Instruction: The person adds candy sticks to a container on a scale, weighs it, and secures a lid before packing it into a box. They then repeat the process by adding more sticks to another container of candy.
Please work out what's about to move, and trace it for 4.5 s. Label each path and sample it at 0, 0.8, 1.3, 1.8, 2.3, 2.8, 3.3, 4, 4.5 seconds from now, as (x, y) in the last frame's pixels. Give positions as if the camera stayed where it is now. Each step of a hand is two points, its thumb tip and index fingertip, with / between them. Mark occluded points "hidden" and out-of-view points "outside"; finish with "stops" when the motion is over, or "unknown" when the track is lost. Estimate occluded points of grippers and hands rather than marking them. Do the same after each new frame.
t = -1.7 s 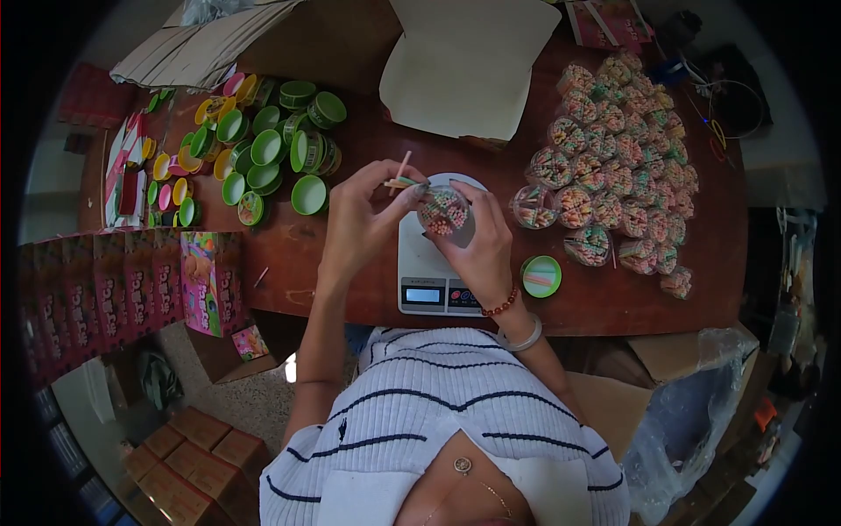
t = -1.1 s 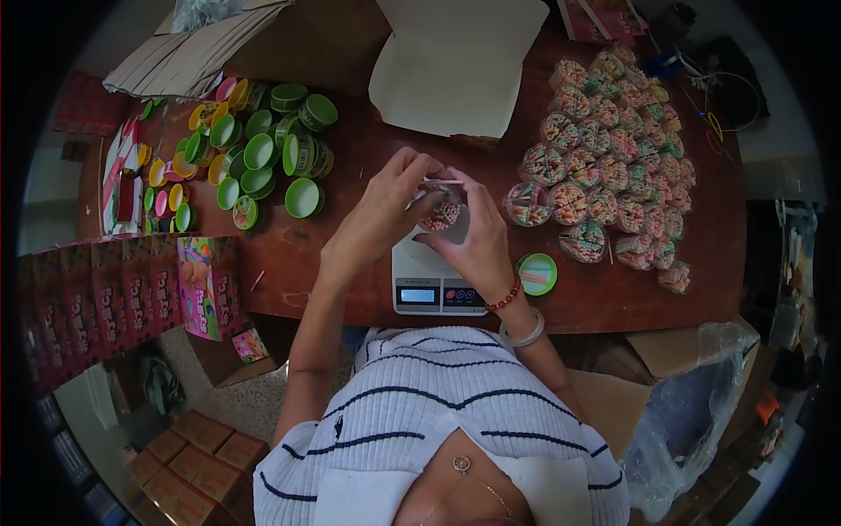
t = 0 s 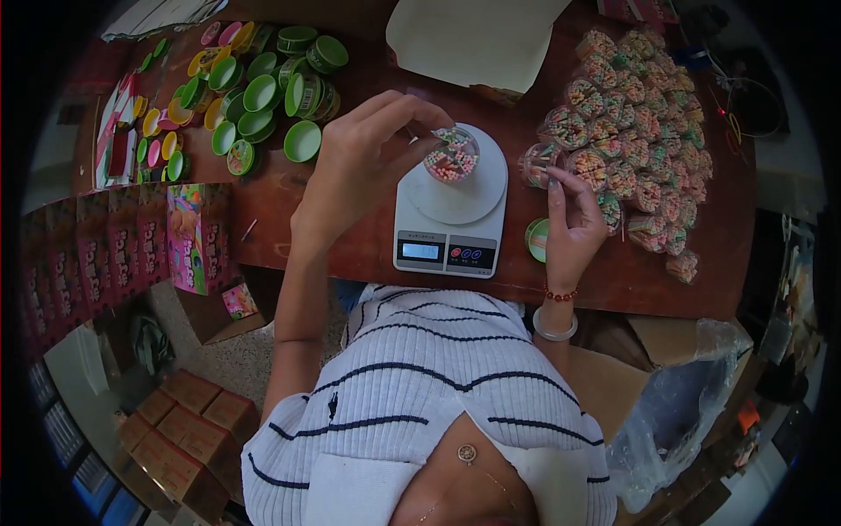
clear cup of candy sticks: (451, 155) (451, 155) (447, 172) (448, 185) (458, 183) (479, 168) (484, 156) (486, 161) (461, 176)
green lid: (302, 141) (303, 149) (327, 176) (331, 183) (391, 169) (421, 162) (408, 149) (433, 163) (410, 176)
left hand: (434, 141)/(438, 120) (321, 153)/(288, 127) (357, 198)/(317, 142) (352, 191)/(334, 144) (414, 175)/(402, 129) (452, 199)/(436, 135) (424, 164)/(418, 121) (409, 143)/(441, 139) (417, 185)/(410, 138)
right hand: (551, 184)/(550, 171) (510, 225)/(542, 189) (426, 205)/(453, 135) (431, 210)/(464, 149) (432, 209)/(447, 153) (452, 199)/(474, 135) (451, 186)/(484, 134) (441, 193)/(444, 159) (466, 149)/(425, 150)

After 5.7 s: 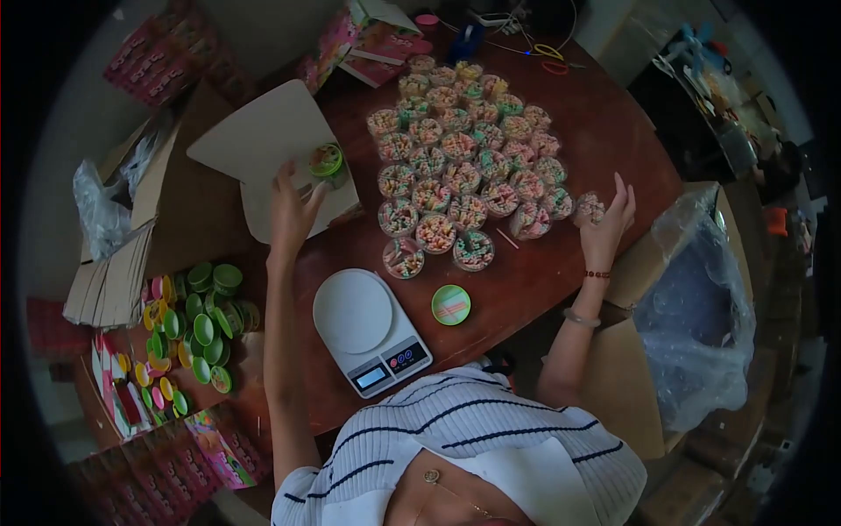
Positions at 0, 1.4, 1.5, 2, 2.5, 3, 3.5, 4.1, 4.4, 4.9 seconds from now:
clear cup of candy sticks: (589, 209) (336, 323) (336, 323) (341, 323) (340, 292) (374, 267) (355, 281) (139, 215) (116, 219) (123, 192)
left hand: (319, 183)/(294, 160) (259, 337)/(252, 321) (271, 336)/(265, 320) (264, 361)/(258, 345) (121, 195)/(118, 199) (131, 189)/(136, 185) (127, 223)/(135, 206) (117, 180)/(123, 174) (110, 196)/(114, 190) (99, 185)/(102, 174)
right hand: (592, 207)/(618, 178) (464, 284)/(466, 266) (450, 289)/(450, 270) (357, 342)/(339, 300) (355, 320)/(342, 262) (376, 296)/(381, 242) (355, 307)/(359, 254) (129, 245)/(132, 187) (112, 235)/(117, 197) (120, 220)/(124, 184)

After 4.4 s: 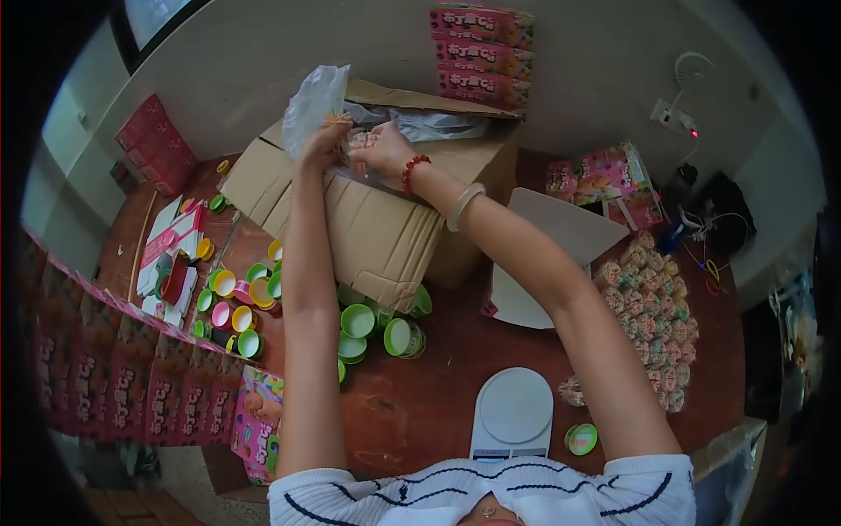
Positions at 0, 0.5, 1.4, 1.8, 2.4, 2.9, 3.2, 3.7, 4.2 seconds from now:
clear cup of candy sticks: (359, 149) (372, 132) (374, 137) (387, 129) (390, 142) (387, 128) (507, 261) (535, 419) (532, 417)
bunch of pastel candy sticks: (338, 121) (352, 103) (369, 129) (372, 128) (376, 127) hidden hidden hidden hidden
left hand: (352, 119)/(356, 117) (361, 99)/(366, 94) (345, 94)/(361, 97) (387, 124)/(388, 101) (350, 101)/(352, 97) (373, 90)/(374, 88) (511, 226)/(499, 203) (524, 413)/(537, 399) (503, 387)/(510, 373)
right hand: (345, 157)/(370, 131) (351, 151)/(372, 124) (367, 152)/(379, 124) (372, 136)/(398, 124) (370, 143)/(394, 132) (355, 130)/(381, 99) (511, 270)/(523, 197) (517, 433)/(544, 399) (559, 414)/(574, 392)

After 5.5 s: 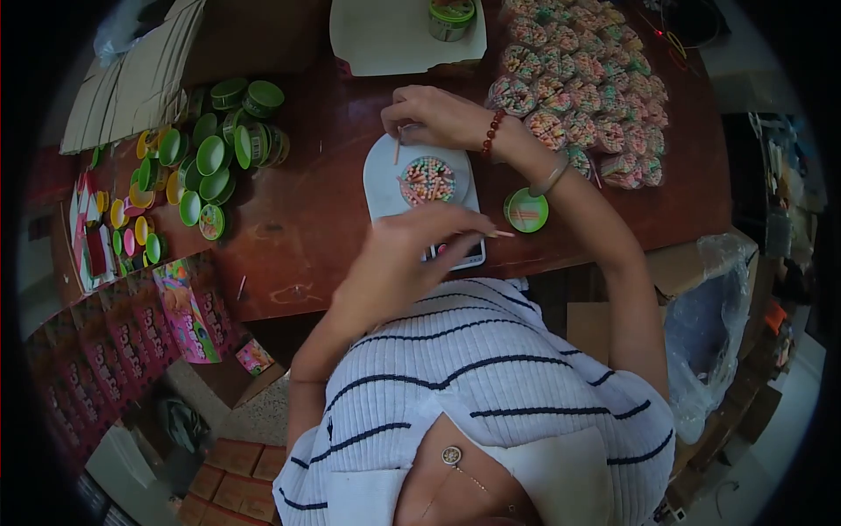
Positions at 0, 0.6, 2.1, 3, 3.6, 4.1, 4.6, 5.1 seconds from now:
clear cup of candy sticks: (427, 181) (427, 181) (407, 188) (493, 180) (421, 28) (462, 43) stops
green lid: (246, 146) (246, 146) (352, 184) (468, 163) (428, 17) (465, 33) stops
clear cup of candy sticks: (544, 130) (544, 130) (544, 130) (544, 130) (544, 130) (572, 150) (414, 166) (412, 165)
yellow lid: hidden hidden hidden hidden hidden hidden (144, 193) (172, 181)
orange candy stick: (397, 151) (433, 188) hidden hidden hidden hidden hidden hidden
pale candy stick: (501, 234) (420, 252) hidden hidden hidden hidden hidden hidden
left hand: (466, 238)/(482, 224) (417, 254)/(428, 227) (360, 205)/(337, 152) (504, 169)/(474, 123) (455, 28)/outside (348, 73)/(330, 44) (286, 120)/(261, 88) (184, 180)/(169, 181)
right hand: (404, 141)/(398, 129) (451, 192)/(453, 179) (382, 226)/(394, 153) (528, 188)/(506, 138) (559, 156)/(587, 113) (566, 169)/(604, 125) (422, 193)/(436, 118) (508, 158)/(516, 126)

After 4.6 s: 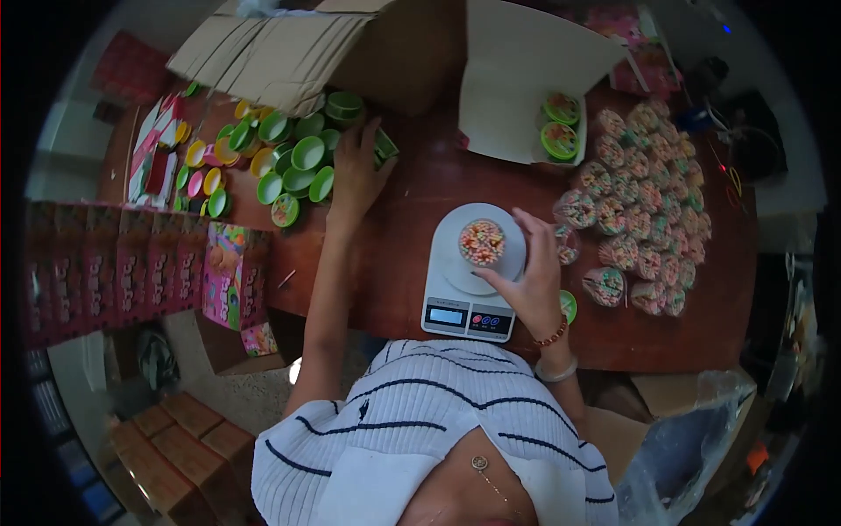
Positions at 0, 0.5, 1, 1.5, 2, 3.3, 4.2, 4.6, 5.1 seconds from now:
yellow lid: (242, 156) (259, 153) (320, 189) (399, 239) (374, 233) (374, 211) (381, 198) (370, 199) (429, 219)
pink candy stick: hidden hidden hidden hidden (560, 245) (630, 220) (667, 313) hidden hidden
left hand: (389, 157)/(379, 119) (270, 158)/(254, 151) (326, 204)/(304, 155) (403, 261)/(397, 214) (382, 256)/(372, 210) (375, 234)/(365, 187) (380, 215)/(369, 174) (369, 218)/(357, 176) (431, 246)/(427, 190)
right hand: (482, 269)/(516, 213) (559, 264)/(574, 240) (530, 266)/(537, 247) (496, 257)/(494, 248) (594, 252)/(592, 242) (648, 232)/(651, 222) (678, 323)/(683, 320) (666, 306)/(675, 294) (484, 272)/(523, 217)

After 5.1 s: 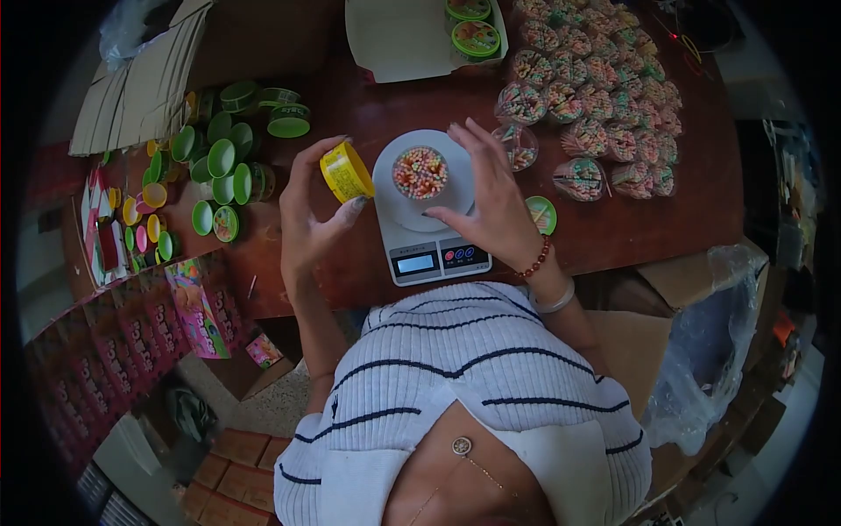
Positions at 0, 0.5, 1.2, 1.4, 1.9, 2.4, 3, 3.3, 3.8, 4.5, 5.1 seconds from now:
clear cup of candy sticks: (420, 174) (442, 188) (466, 176) (474, 181) (505, 215) (427, 16) stops
yellow lid: (346, 172) (399, 177) (435, 164) (449, 173) (519, 231) (428, 6) stops
clear cup of candy sticks: (662, 181) (662, 181) (662, 181) (662, 181) (662, 181) (662, 183) (442, 174) (423, 170) stops
yellow lid: hidden hidden hidden hidden hidden hidden (155, 191) (138, 205) (266, 186) (329, 192) (338, 179)
left hand: (361, 200)/(336, 142) (412, 179)/(411, 143) (454, 167)/(440, 123) (476, 182)/(464, 136) (545, 228)/(563, 189) (427, 15)/outside (163, 186)/(140, 195) (154, 186)/(132, 195) (281, 201)/(248, 193) (344, 209)/(319, 181) (421, 194)/(415, 153)
right hand: (434, 205)/(452, 130) (421, 219)/(441, 154) (510, 160)/(453, 125) (524, 147)/(452, 143) (535, 165)/(509, 181) (651, 189)/(671, 175) (443, 201)/(458, 144) (443, 206)/(461, 141) (491, 181)/(519, 138) (612, 174)/(626, 157) (526, 175)/(562, 131)

